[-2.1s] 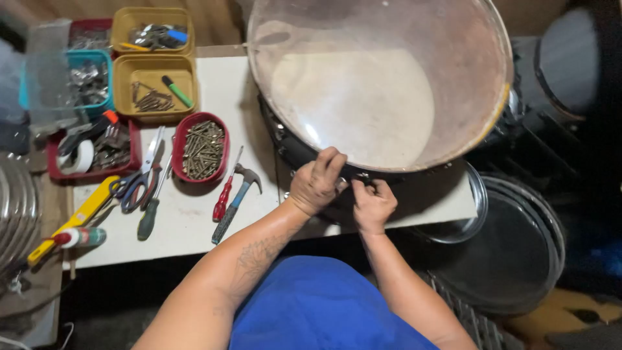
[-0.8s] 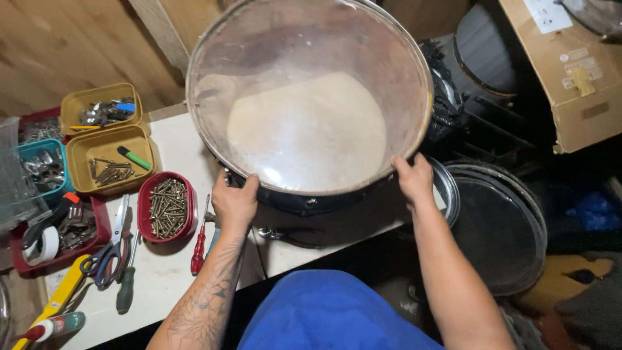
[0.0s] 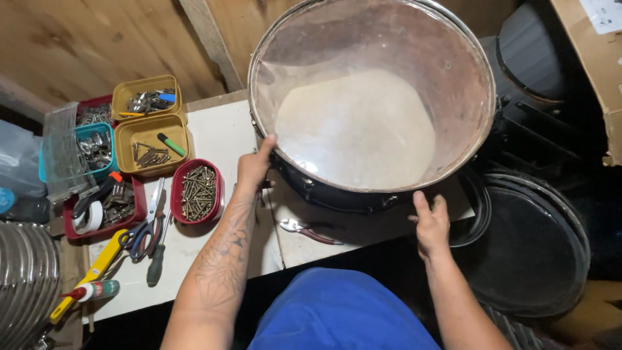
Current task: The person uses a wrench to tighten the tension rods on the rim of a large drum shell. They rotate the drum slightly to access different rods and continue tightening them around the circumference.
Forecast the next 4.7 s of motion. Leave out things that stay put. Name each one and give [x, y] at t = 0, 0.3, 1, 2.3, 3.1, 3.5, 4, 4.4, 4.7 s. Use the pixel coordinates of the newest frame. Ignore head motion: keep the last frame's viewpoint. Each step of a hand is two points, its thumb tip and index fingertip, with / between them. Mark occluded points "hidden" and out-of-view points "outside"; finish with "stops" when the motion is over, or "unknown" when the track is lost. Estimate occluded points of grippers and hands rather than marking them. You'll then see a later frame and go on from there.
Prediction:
small silver wrench: hidden hidden hidden [276, 208] hidden hidden [292, 211] stops
red-handled pliers: [307, 230] [307, 230] [307, 230] [265, 217] [274, 220] [284, 223] stops
left hand: [276, 137]/[268, 160] [284, 148]/[277, 159] [282, 147]/[276, 163] [275, 219]/[263, 209] [288, 187]/[280, 188] [316, 170]/[295, 172] [294, 151]/[280, 153] stops
right hand: [417, 190]/[434, 194] [420, 177]/[427, 193] [421, 181]/[428, 199] [394, 245]/[396, 229] [383, 209]/[400, 205] [377, 212]/[394, 204] [346, 201]/[363, 204] [352, 200]/[363, 203] [369, 207]/[382, 198]

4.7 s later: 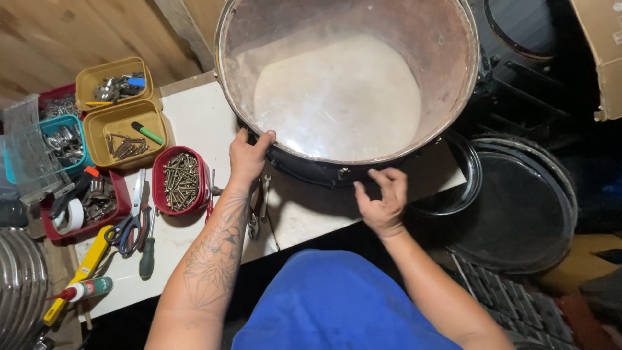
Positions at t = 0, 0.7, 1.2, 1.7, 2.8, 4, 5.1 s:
left hand: [276, 129]/[261, 134] [302, 181]/[295, 173] [339, 169]/[339, 162] [336, 172]/[336, 162] stops
right hand: [358, 183]/[370, 173] [355, 176]/[360, 163] [359, 173]/[360, 161] [345, 177]/[352, 176] [360, 178]/[366, 169] [359, 169]/[363, 162] [360, 190]/[367, 182]

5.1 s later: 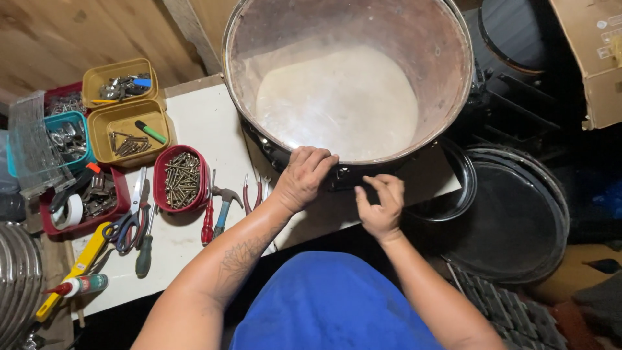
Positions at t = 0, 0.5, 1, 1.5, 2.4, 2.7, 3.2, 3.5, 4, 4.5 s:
small silver wrench: [267, 189] [267, 189] [267, 189] [267, 189] [267, 189] [263, 184] [282, 196] [294, 195] [348, 193] [360, 181]
left hand: [332, 167]/[335, 159] [332, 166]/[338, 159] [333, 167]/[338, 159] [333, 188]/[331, 184] [345, 182]/[337, 179] [268, 200]/[268, 201] [276, 204]/[276, 205] [299, 210]/[295, 205] [357, 196]/[353, 190] [362, 187]/[358, 186]
right hand: [359, 186]/[365, 178] [362, 173]/[365, 183] [357, 153]/[354, 165] [358, 156]/[353, 166] [358, 156]/[357, 166] [358, 156]/[354, 165] [359, 156]/[354, 165] [359, 156]/[355, 165] [359, 164]/[355, 175] [358, 162]/[358, 180]

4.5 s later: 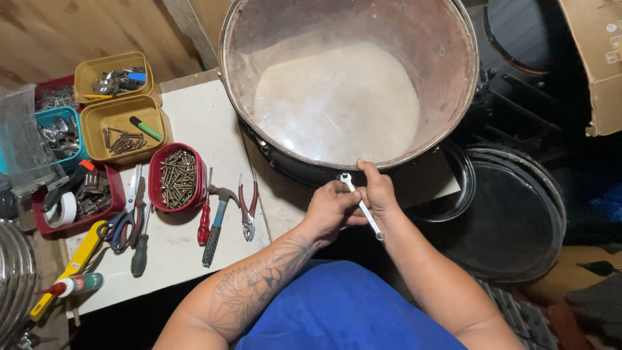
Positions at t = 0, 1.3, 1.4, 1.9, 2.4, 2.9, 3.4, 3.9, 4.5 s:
large black drum with clear head: [348, 80] [350, 79] [349, 79] [349, 80] [350, 80] [359, 79] stops
small silver wrench: [363, 206] [336, 182] [337, 181] [342, 182] [335, 185] [340, 181] [341, 178] [355, 204] [343, 173]
left hand: [362, 192]/[357, 191] [340, 182]/[337, 183] [338, 182]/[337, 184] [339, 184]/[338, 181] [340, 185]/[335, 181] [339, 179]/[339, 180] [344, 189]/[342, 186] [351, 181]/[350, 185] [338, 175]/[335, 179]
right hand: [358, 166]/[357, 184] [359, 160]/[355, 168] [359, 159]/[354, 169] [359, 159]/[354, 169] [358, 160]/[352, 169] [359, 161]/[354, 170] [358, 158]/[352, 169] [359, 162]/[358, 181] [357, 157]/[353, 166]

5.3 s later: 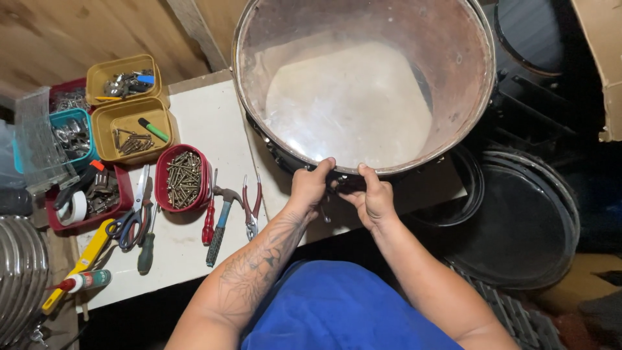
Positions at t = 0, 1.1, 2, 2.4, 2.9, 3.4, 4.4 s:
right hand: [357, 163]/[351, 171] [336, 186]/[345, 182] [339, 182]/[345, 185] stops

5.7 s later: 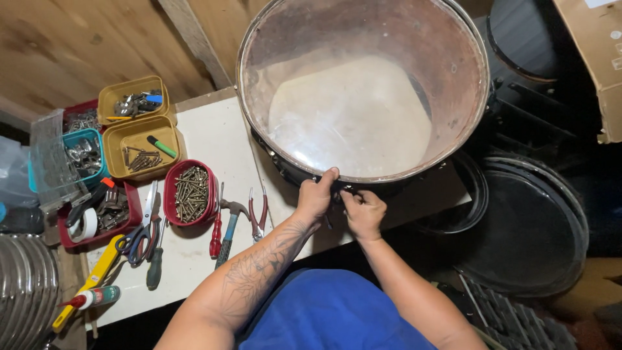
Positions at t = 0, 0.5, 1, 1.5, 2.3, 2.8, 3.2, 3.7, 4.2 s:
large black drum with clear head: [363, 92] [364, 93] [361, 92] [359, 91] [359, 89] [355, 91] [353, 96] stops
small silver wrench: [328, 221] [328, 221] [327, 221] [307, 180] [291, 166] [243, 135] stops
left hand: [342, 171]/[332, 188] [338, 171]/[332, 188] [341, 171]/[332, 187] [334, 171]/[316, 187] [317, 165]/[307, 175] [265, 131]/[261, 144] [260, 129]/[259, 138] stops
right hand: [347, 190]/[352, 192] [345, 191]/[349, 195] [347, 189]/[352, 190] [370, 209]/[377, 206] [456, 150]/[462, 152] [402, 190]/[403, 189] [349, 203]/[369, 212] [350, 200]/[364, 212] [357, 208]/[370, 212]

